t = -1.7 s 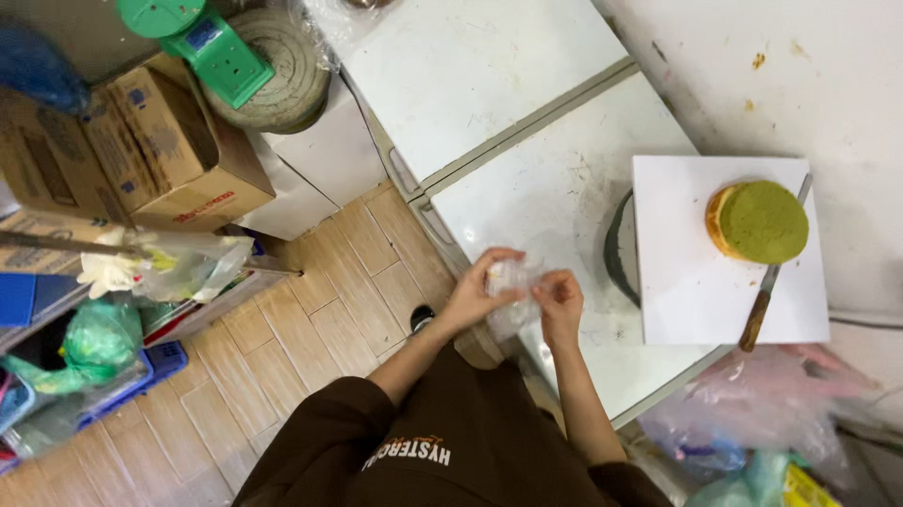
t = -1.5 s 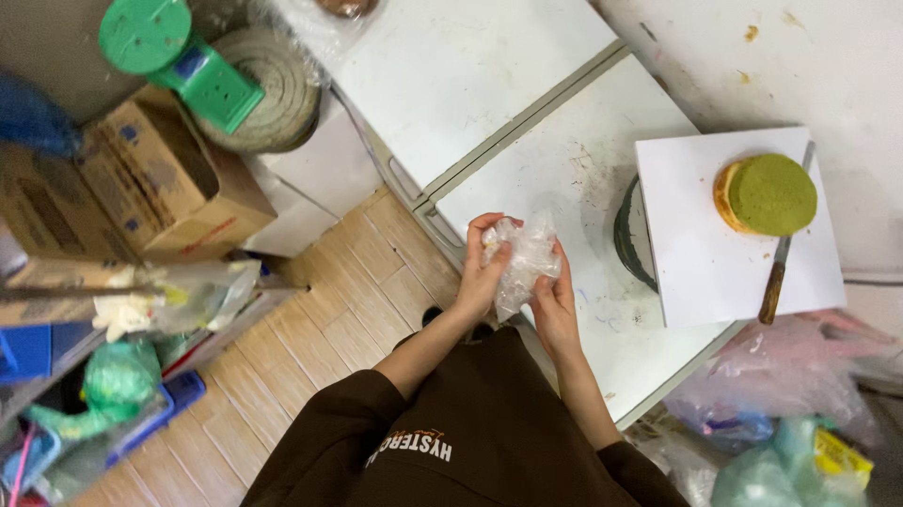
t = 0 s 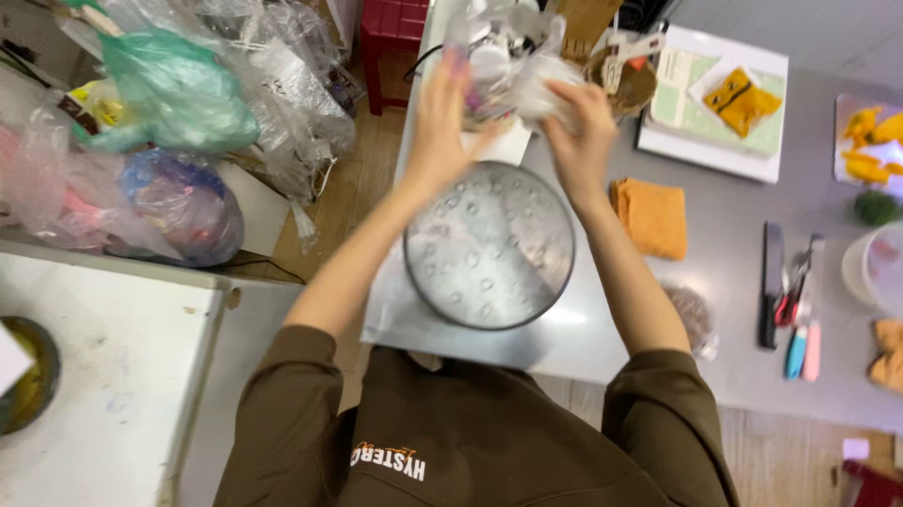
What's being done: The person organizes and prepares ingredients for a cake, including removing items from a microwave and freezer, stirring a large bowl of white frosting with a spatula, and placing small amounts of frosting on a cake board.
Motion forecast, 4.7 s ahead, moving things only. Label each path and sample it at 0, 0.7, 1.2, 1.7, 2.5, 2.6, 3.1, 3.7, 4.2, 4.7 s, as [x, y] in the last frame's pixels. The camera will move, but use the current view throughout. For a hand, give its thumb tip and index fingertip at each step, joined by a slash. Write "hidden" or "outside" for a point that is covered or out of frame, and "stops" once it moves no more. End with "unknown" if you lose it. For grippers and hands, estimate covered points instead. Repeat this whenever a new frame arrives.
clear plastic bag with pink and white contents: [491, 59] [495, 83] [489, 95] [480, 81] [480, 81] [480, 81] [480, 81] [480, 81] hidden hidden
left hand: [501, 126]/[464, 60] [492, 19]/[492, 12] [478, 27]/outside [473, 266]/[468, 232] [633, 272]/[663, 238] [636, 271]/[657, 233] [669, 258]/[653, 229] [848, 314]/[830, 293] outside outside
right hand: [545, 126]/[550, 92] [461, 70]/[452, 56] [481, 79]/[465, 75] [643, 277]/[644, 256] [720, 484]/[726, 464] [745, 494]/[749, 472] outside outside outside outside

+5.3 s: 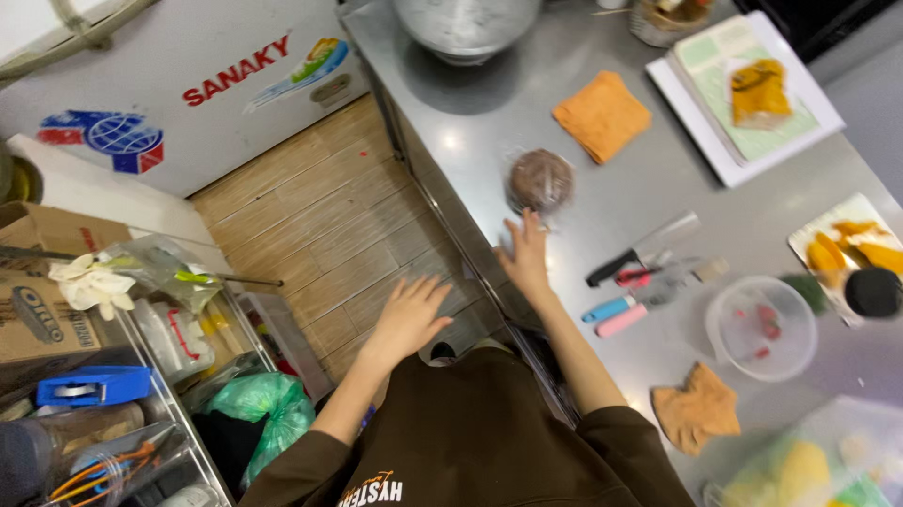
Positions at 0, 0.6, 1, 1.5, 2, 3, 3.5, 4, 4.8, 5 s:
left hand: [449, 322]/[446, 285] [323, 235]/[303, 220] [212, 195]/[191, 198] outside outside outside outside outside outside outside
right hand: [495, 250]/[507, 222] [374, 130]/[370, 120] [238, 75]/[226, 69] [192, 34]/[192, 35] outside outside outside outside outside [204, 22]/[229, 28]

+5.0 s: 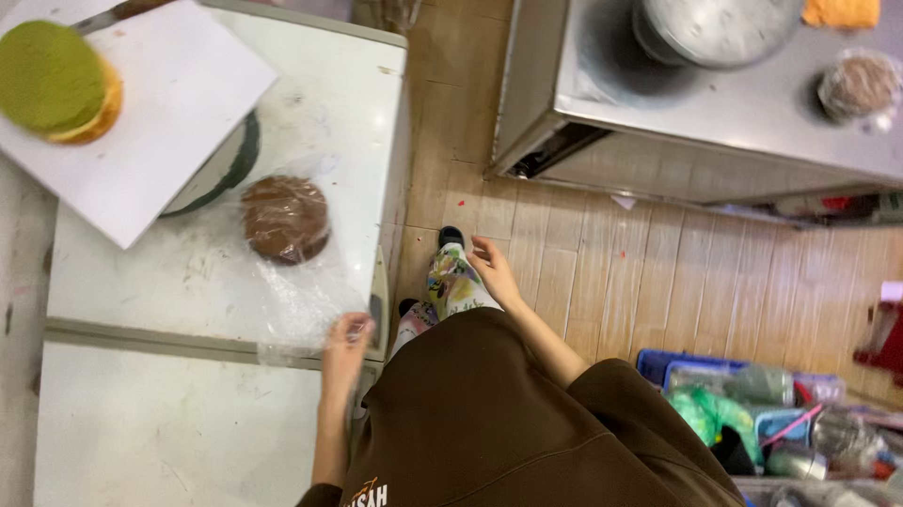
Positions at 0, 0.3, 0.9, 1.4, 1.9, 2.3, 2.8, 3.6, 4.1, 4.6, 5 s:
chocolate cake layer in loose plastic: [285, 218] [285, 218] [285, 218] [285, 218] [285, 218] [285, 218] [285, 218] [285, 218] [292, 218] [291, 176] [290, 157]
brown and green cake layers in a knotted bag: [861, 86] [861, 86] [861, 86] [861, 86] [857, 71] [885, 66] [777, 45] [423, 103] [335, 94] [332, 87] [332, 87]
left hand: [373, 323]/[371, 319] [468, 310]/[464, 299] [635, 264]/[642, 242] [755, 165]/[761, 149] [891, 115]/[889, 103] outside [819, 87]/outside [471, 117]/[394, 132] [358, 210]/[280, 238] [323, 194]/[294, 214] [242, 125]/[201, 126]
right hand: [469, 255]/[473, 238] [481, 256]/[473, 247] [685, 164]/[667, 133] [797, 76]/[812, 60] [829, 89]/[873, 38] outside [885, 40]/[760, 10] [456, 102]/[411, 56] [337, 73]/[303, 60] [318, 119]/[306, 126] [278, 11]/[255, 18]

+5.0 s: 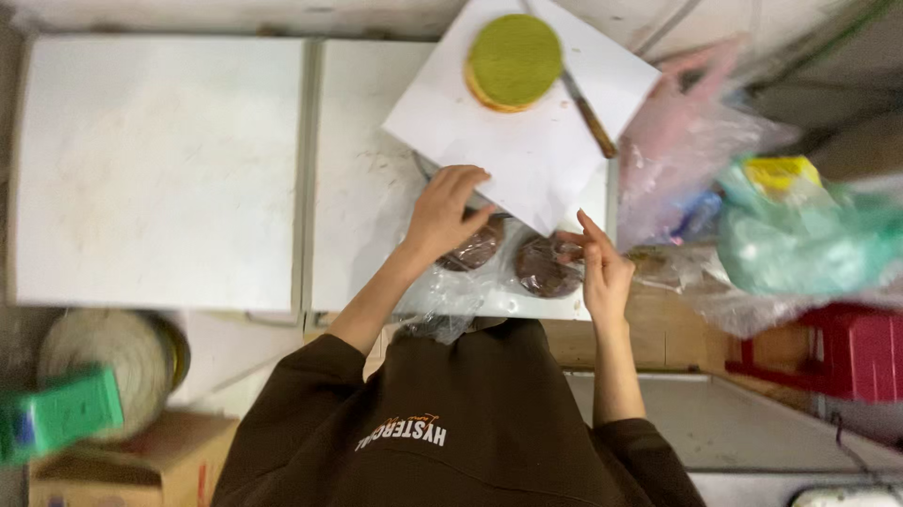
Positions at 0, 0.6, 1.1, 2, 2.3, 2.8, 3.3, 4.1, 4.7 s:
microwave door: hidden hidden outside outside outside outside [771, 280] outside outside
left hand: [491, 208]/[484, 177] [622, 319]/[654, 289] outside outside outside outside outside outside outside
right hand: [589, 240]/[583, 215] [795, 330]/[828, 316] outside outside outside outside outside outside outside

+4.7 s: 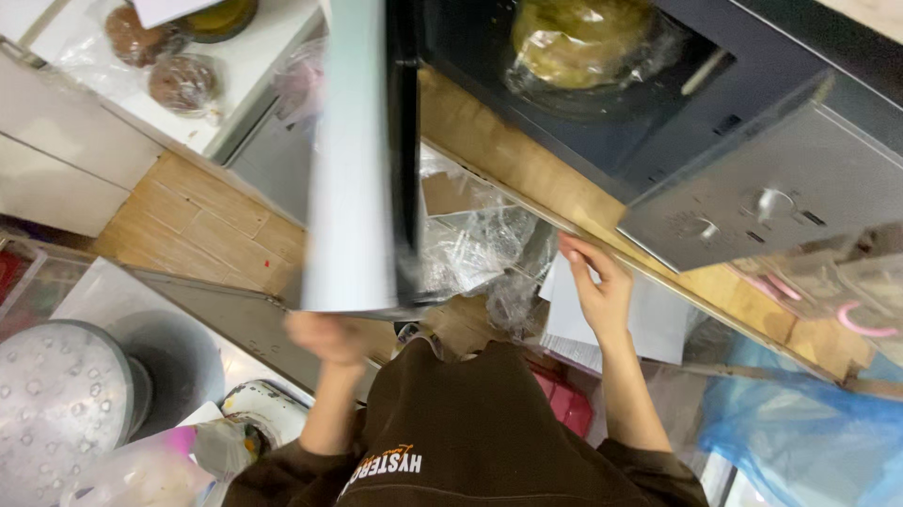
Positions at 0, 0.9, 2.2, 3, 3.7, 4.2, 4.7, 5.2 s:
microwave door: [367, 155] [531, 92] [531, 92] hidden hidden hidden hidden hidden
left hand: [329, 321]/[325, 274] [556, 228]/[550, 209] [105, 210]/[92, 209] [58, 163]/[80, 124] [21, 69]/[44, 72] [56, 74]/[48, 65] [53, 93]/[57, 87] [2, 90]/[18, 89]
right hand: [571, 251]/[567, 236] [690, 227]/[672, 247] [227, 257]/[216, 241] [75, 166]/[35, 151] [47, 52]/[59, 41] outside outside outside

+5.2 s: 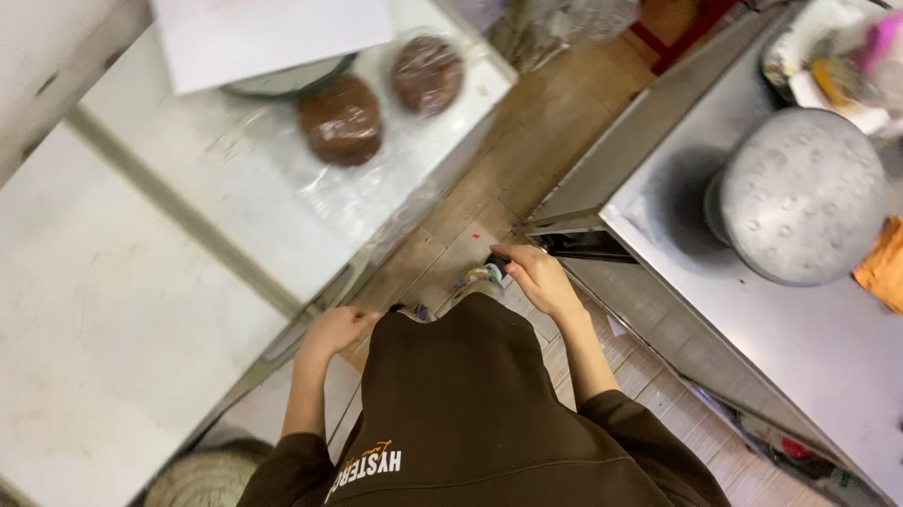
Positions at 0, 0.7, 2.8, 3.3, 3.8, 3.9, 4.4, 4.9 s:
white square cake board with rounded corners: hidden hidden hidden outside [484, 358] [535, 290] [674, 189] [741, 177]
left hand: [379, 318]/[361, 324] [586, 202]/[584, 164] outside outside [456, 475]/[463, 449] [476, 386]/[480, 370] [851, 227]/[856, 121] [702, 292]/[766, 259]
right hand: [507, 264]/[498, 248] [671, 194]/[665, 154] outside outside [575, 308]/[536, 275] [640, 255]/[600, 243] [775, 250]/[739, 239] [799, 268]/[766, 247]

